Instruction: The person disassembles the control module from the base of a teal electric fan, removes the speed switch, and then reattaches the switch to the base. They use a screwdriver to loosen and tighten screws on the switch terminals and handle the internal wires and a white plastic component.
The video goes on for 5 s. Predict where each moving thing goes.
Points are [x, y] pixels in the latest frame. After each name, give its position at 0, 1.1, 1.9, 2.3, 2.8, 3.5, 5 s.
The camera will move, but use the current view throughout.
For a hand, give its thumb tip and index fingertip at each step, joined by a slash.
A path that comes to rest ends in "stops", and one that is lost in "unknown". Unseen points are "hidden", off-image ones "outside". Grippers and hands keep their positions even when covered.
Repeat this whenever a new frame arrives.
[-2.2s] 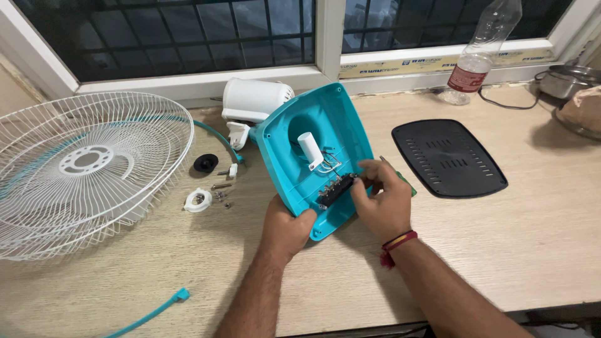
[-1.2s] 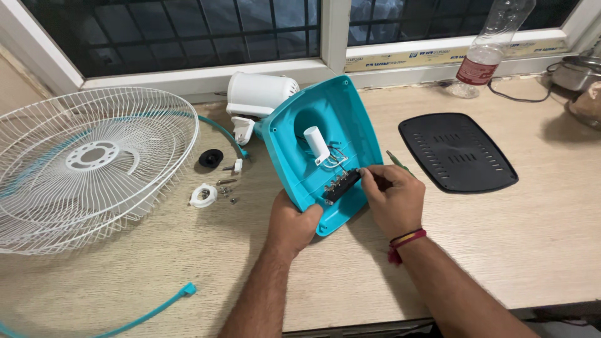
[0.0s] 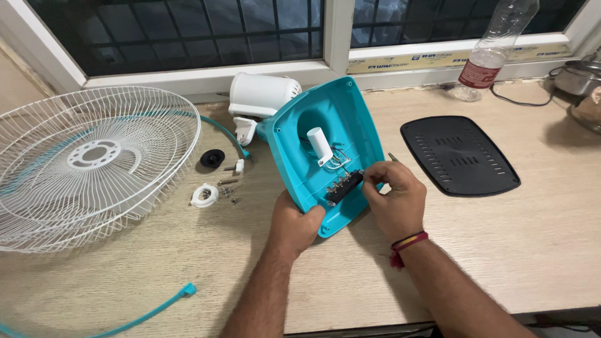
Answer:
small metal screw: [362, 173] [362, 173] [362, 173] [362, 172] [362, 175] [362, 173] [331, 220]
left hand: [318, 207]/[324, 198] [319, 206]/[323, 192] [319, 208]/[325, 198] [319, 208]/[325, 198] [320, 207]/[322, 191] [320, 207]/[324, 194] [325, 223]/[298, 194]
right hand: [366, 182]/[368, 174] [366, 176]/[375, 164] [365, 177]/[373, 161] [364, 182]/[370, 166] [365, 181]/[373, 162] [365, 177]/[374, 167] [342, 218]/[342, 219]

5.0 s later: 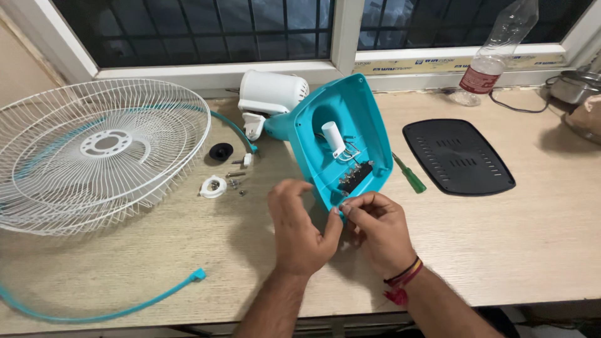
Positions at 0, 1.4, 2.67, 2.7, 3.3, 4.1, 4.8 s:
small metal screw: [340, 210] [226, 188] hidden hidden hidden hidden hidden
left hand: [335, 212]/[311, 183] [221, 201]/[223, 195] [340, 193]/[314, 181] [341, 191]/[316, 180] [336, 195]/[321, 183] [326, 190]/[322, 183] [327, 194]/[321, 181]
right hand: [350, 209]/[350, 210] [400, 167]/[402, 166] [366, 191]/[360, 166] [367, 193]/[357, 167] [367, 185]/[353, 167] [374, 182]/[375, 157] [397, 177]/[404, 163]

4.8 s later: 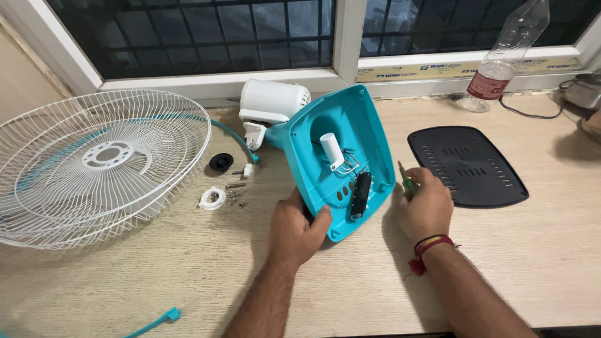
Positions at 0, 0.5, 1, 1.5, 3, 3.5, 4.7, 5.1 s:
teal fan base with motor: [336, 159] [335, 159] [335, 160] [334, 160] [334, 160] [333, 158] [335, 158] [338, 142]
black speed switch: [360, 194] [360, 194] [373, 192] [424, 170] [409, 174] stops
green screwdriver: [408, 182] [405, 193] [395, 194] [451, 171] [438, 205] [422, 223] stops
left hand: [327, 208]/[321, 194] [328, 208]/[322, 194] [328, 209]/[324, 196] [327, 210]/[322, 193] [329, 211]/[326, 194] [327, 213]/[325, 198] [330, 211]/[324, 195] [343, 190]/[311, 151]
right hand: [400, 190]/[408, 175] [383, 183]/[389, 186] [365, 196]/[379, 189] [422, 166]/[430, 163] [414, 195]/[417, 187] [353, 183]/[355, 158] [353, 191]/[354, 183] [358, 191]/[373, 159]

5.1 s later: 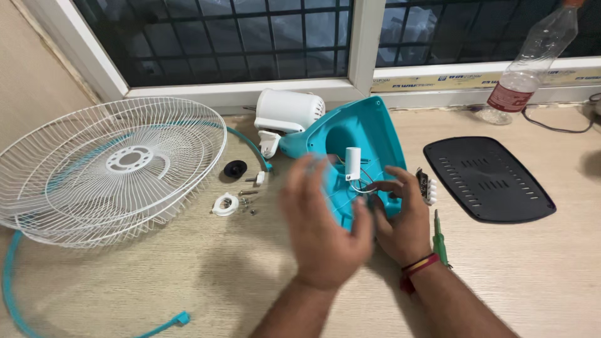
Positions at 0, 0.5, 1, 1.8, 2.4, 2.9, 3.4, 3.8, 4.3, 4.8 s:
teal fan base with motor: [353, 152] [350, 159] [345, 165] [325, 176] [330, 176] [325, 174] [329, 177] stops
white cylindrical capacitor with wires: [352, 162] [351, 164] [347, 169] [327, 180] [333, 183] [326, 180] [331, 180] stops
left hand: [356, 202]/[324, 163] [375, 211]/[357, 199] [361, 195]/[369, 199] [344, 210]/[349, 217] [346, 216]/[351, 225] [329, 212]/[343, 213] [331, 213]/[348, 222] [332, 209]/[350, 217] [332, 208]/[351, 216] [343, 200]/[353, 213]
right hand: [371, 202]/[388, 171] [380, 205]/[371, 188] [383, 192]/[375, 190] [373, 186]/[378, 188] [359, 185]/[357, 190] [336, 206]/[344, 197] [343, 197]/[350, 197] [353, 206]/[355, 209] [345, 200]/[348, 197] [351, 199]/[351, 208]

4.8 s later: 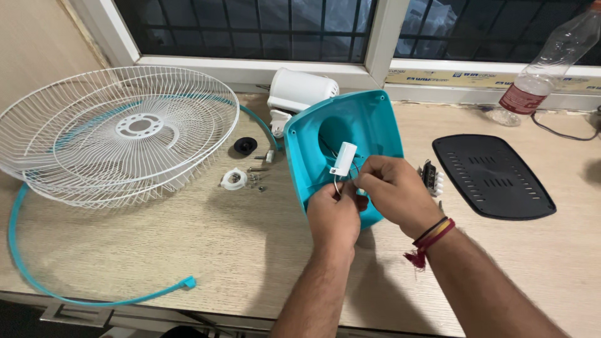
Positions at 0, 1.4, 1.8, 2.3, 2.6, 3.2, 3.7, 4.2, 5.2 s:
left hand: [353, 180]/[361, 193] [366, 191]/[369, 203] [360, 184]/[365, 192] [361, 182]/[366, 187] [359, 181]/[365, 186] [353, 183]/[361, 193] [355, 169]/[366, 181] [357, 176]/[370, 189] [366, 182]/[371, 190]
right hand: [361, 179]/[360, 188] [371, 185]/[365, 195] [366, 193]/[363, 200] [370, 195]/[367, 198] [374, 209]/[374, 213] [356, 175]/[361, 167] [373, 170]/[374, 170] [384, 181]/[379, 177] [396, 209]/[397, 197]

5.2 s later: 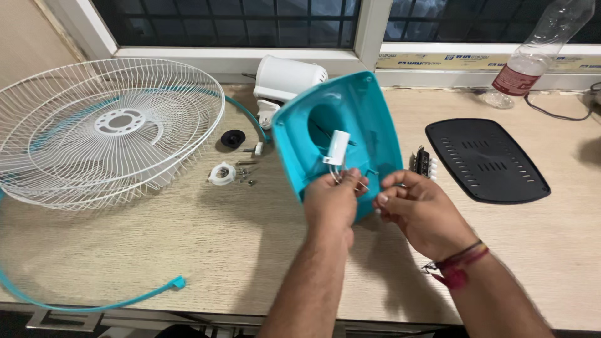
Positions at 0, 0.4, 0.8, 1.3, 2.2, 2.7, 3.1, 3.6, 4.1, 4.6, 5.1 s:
teal fan base with motor: [335, 143] [333, 142] [334, 142] [333, 143] [335, 144] [334, 144] [331, 145] [331, 145] [336, 147] [333, 155] [337, 153]
green screwdriver: [439, 212] [439, 212] [439, 212] [439, 212] [439, 212] [439, 212] [439, 212] [439, 211] [438, 210] [438, 209] [394, 180]
left hand: [354, 171]/[361, 180] [357, 169]/[359, 176] [355, 168]/[359, 178] [356, 171]/[359, 179] [353, 168]/[361, 177] [349, 167]/[360, 174] [369, 203]/[367, 195] [370, 205]/[363, 185] [375, 208]/[355, 195] [304, 178]/[279, 172] [327, 158]/[316, 149]
right hand: [386, 198]/[386, 186] [375, 196]/[373, 189] [393, 189]/[386, 197] [394, 182]/[389, 187] [362, 201]/[363, 193] [374, 191]/[377, 191] [341, 175]/[350, 175] [369, 178]/[372, 178] [403, 187]/[408, 188] [433, 212]/[443, 211] [387, 188]/[379, 179]

